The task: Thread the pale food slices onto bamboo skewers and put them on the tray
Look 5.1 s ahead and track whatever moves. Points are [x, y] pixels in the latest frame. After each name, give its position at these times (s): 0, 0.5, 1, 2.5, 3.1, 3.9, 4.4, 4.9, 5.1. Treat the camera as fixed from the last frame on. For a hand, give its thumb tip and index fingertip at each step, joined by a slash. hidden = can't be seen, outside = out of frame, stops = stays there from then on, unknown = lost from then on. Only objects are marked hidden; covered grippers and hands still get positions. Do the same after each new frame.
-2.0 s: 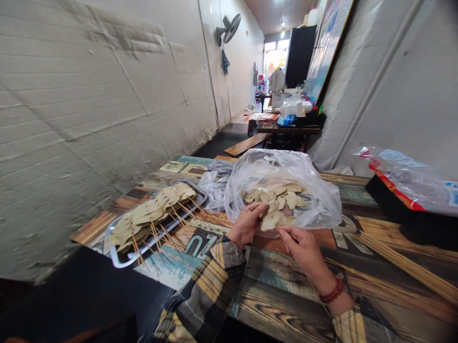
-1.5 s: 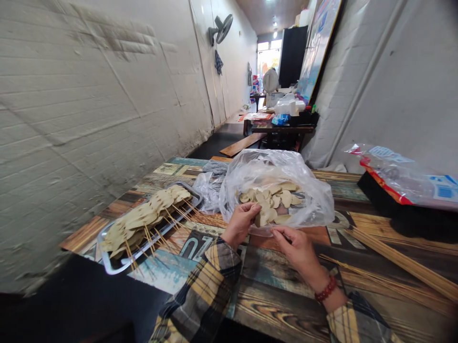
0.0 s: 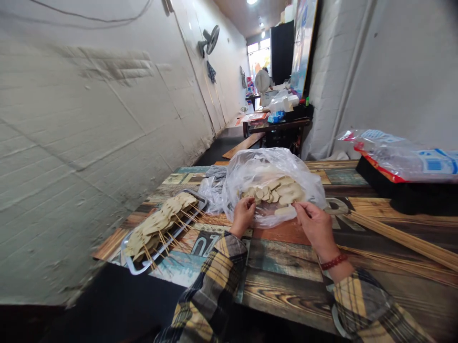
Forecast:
bamboo skewer with pale slices: [288, 196] [292, 192] [293, 192] [284, 199] [265, 218] stops
pale food slice: hidden hidden [264, 194] [259, 198] [252, 196] [251, 197] [250, 196] [252, 198] [252, 200]
left hand: [255, 204]/[257, 200] [267, 197]/[269, 196] [259, 190]/[258, 192] [258, 199]/[252, 200] [249, 200]/[248, 199] [250, 201]/[249, 198] [250, 201]/[249, 198] [252, 203]/[251, 199] [255, 204]/[253, 201]
right hand: [295, 205]/[292, 209] [300, 200]/[292, 205] [299, 201]/[291, 207] [291, 208]/[286, 214] [273, 229]/[271, 233] stops

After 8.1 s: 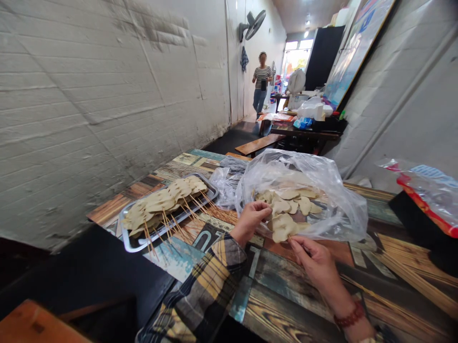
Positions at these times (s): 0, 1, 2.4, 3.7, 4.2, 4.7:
bamboo skewer with pale slices: [283, 228] [280, 225] [283, 218] [276, 222] [283, 216] [284, 217]
left hand: [275, 211]/[273, 214] [277, 208]/[273, 210] [271, 200]/[280, 203] [274, 203]/[278, 206] [281, 210]/[281, 206] [284, 213]/[284, 209]
right hand: [291, 242]/[285, 243] [288, 243]/[282, 242] [291, 236]/[284, 236] [283, 240]/[275, 242] [289, 235]/[279, 237] [288, 236]/[280, 237]

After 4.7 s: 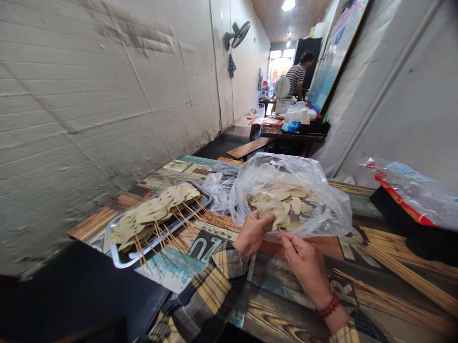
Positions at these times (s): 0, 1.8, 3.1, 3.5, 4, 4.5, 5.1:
bamboo skewer with pale slices: [278, 218] [310, 210] [309, 211] stops
left hand: [277, 215]/[277, 211] [268, 225]/[272, 227] [253, 197]/[251, 198] [257, 205]/[260, 205] [254, 200]/[256, 202] [258, 200]/[260, 204] [260, 193]/[257, 194]
right hand: [283, 236]/[275, 239] [315, 225]/[305, 223] [316, 225]/[303, 223] stops

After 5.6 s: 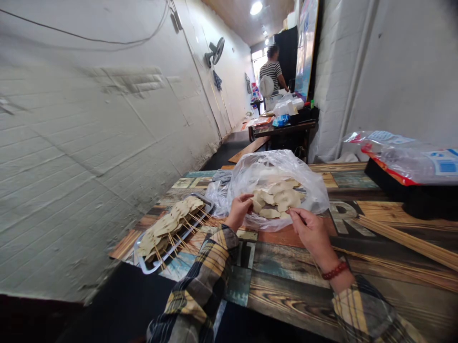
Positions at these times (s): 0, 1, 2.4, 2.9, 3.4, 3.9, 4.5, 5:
bamboo skewer with pale slices: [285, 200] hidden [265, 220] stops
left hand: [253, 203]/[254, 199] [251, 200]/[249, 202] [248, 203]/[247, 202] [249, 203]/[249, 203] [248, 203]/[247, 204] [246, 201]/[248, 206] [249, 202]/[250, 209] [250, 203]/[252, 207]

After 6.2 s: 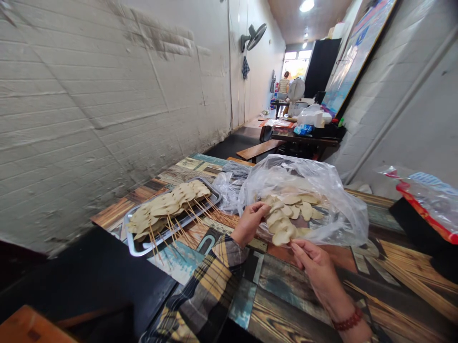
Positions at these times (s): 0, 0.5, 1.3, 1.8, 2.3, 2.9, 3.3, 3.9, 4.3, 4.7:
left hand: [272, 206]/[271, 213] [281, 214]/[282, 217] [281, 214]/[280, 214] [283, 216]/[283, 219] [277, 208]/[280, 211] [272, 207]/[271, 206] [275, 208]/[273, 206] [267, 204]/[263, 202] [268, 205]/[263, 206] [268, 205]/[265, 206]
right hand: [292, 243]/[286, 247] [293, 240]/[287, 242] [286, 241]/[280, 244] [287, 240]/[285, 249] [288, 240]/[285, 248] [284, 244]/[281, 253] stops

